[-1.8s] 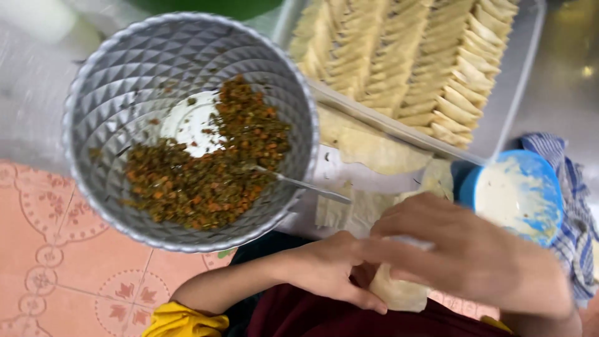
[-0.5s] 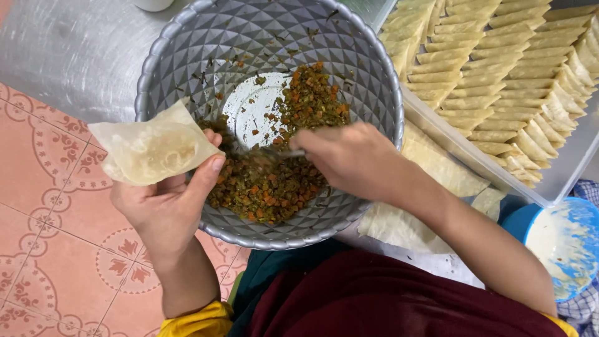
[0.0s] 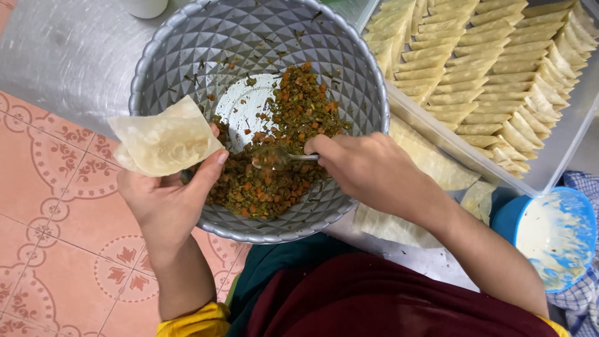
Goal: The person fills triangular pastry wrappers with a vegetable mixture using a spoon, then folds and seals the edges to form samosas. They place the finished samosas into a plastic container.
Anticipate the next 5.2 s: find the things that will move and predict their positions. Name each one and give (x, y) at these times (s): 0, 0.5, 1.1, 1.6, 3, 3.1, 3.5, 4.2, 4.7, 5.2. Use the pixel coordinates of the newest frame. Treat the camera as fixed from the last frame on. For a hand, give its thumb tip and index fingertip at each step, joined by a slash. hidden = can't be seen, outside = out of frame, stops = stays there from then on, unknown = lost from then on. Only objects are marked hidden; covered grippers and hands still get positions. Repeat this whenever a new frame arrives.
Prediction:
metal spoon: (299, 157) (325, 143) (310, 169) (325, 169) (350, 155) stops
triangular samosa pastry wrapper: (167, 140) (189, 139) (263, 168) (258, 184) (471, 234) (466, 234) (451, 232) (460, 230) (462, 237) (467, 279)
left hand: (227, 150)/(203, 132) (236, 154)/(216, 133) (291, 193)/(275, 171) (275, 192)/(268, 189) (470, 261)/(508, 261) (460, 256)/(491, 253) (455, 246)/(455, 237) (467, 275)/(451, 242) (456, 253)/(457, 244) (456, 289)/(464, 287)
right hand: (329, 155)/(315, 160) (358, 148)/(356, 143) (389, 215)/(387, 207) (346, 186)/(341, 174) (455, 254)/(457, 233) (454, 251)/(460, 235) (451, 250)/(460, 234) (473, 268)/(486, 226) (458, 259)/(488, 236) (474, 292)/(477, 235)

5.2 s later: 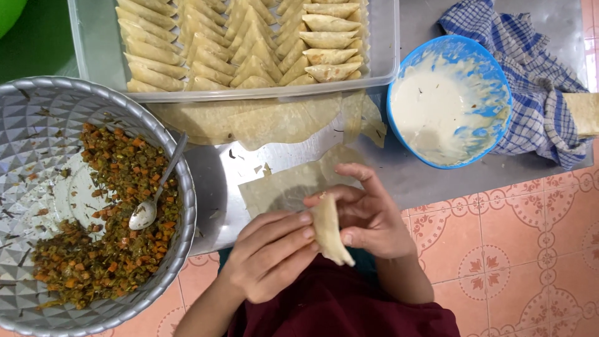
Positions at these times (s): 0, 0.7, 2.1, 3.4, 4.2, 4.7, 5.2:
triangular samosa pastry wrapper: (329, 229) (329, 224) (312, 196) (321, 215) (316, 196) (308, 211) (317, 210)
left hand: (315, 251)/(317, 246) (322, 245)/(327, 190) (320, 219)/(310, 170) (312, 226)/(313, 194) (316, 206)/(308, 179) (321, 215)/(318, 192) (316, 203)/(322, 191)
right hand: (344, 237)/(338, 171) (336, 238)/(342, 201) (371, 227)/(337, 193) (329, 197)/(341, 185) (341, 205)/(359, 189) (439, 129)/(437, 125) (414, 195)/(363, 193)

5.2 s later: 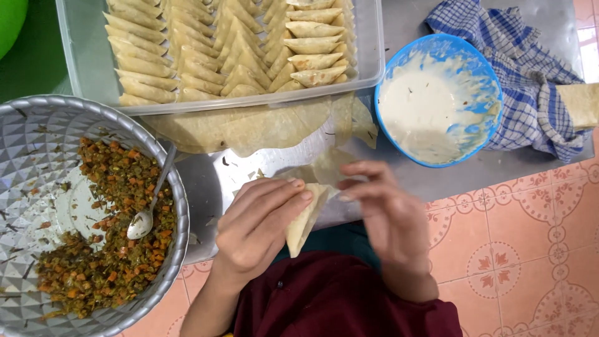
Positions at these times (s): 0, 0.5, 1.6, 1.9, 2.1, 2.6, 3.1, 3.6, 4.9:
triangular samosa pastry wrapper: (304, 215) (304, 210) (319, 179) (319, 167) (320, 162) (326, 155) (324, 154) stops
left hand: (303, 208)/(308, 197) (297, 210)/(307, 194) (312, 195)/(301, 165) (211, 254)/(211, 252) (210, 54)/(215, 35) outside outside (310, 0)/outside (307, 30)/outside
right hand: (401, 197)/(352, 197) (328, 294)/(310, 249) (326, 188)/(326, 156) (326, 174)/(328, 153) (325, 169)/(328, 154) (329, 163)/(332, 148) stops

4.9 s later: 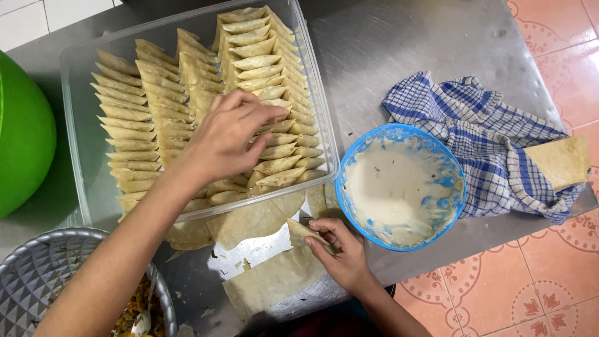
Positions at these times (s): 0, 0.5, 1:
left hand: (268, 141)/(285, 114) (246, 161)/(287, 134) (252, 167)/(290, 146)

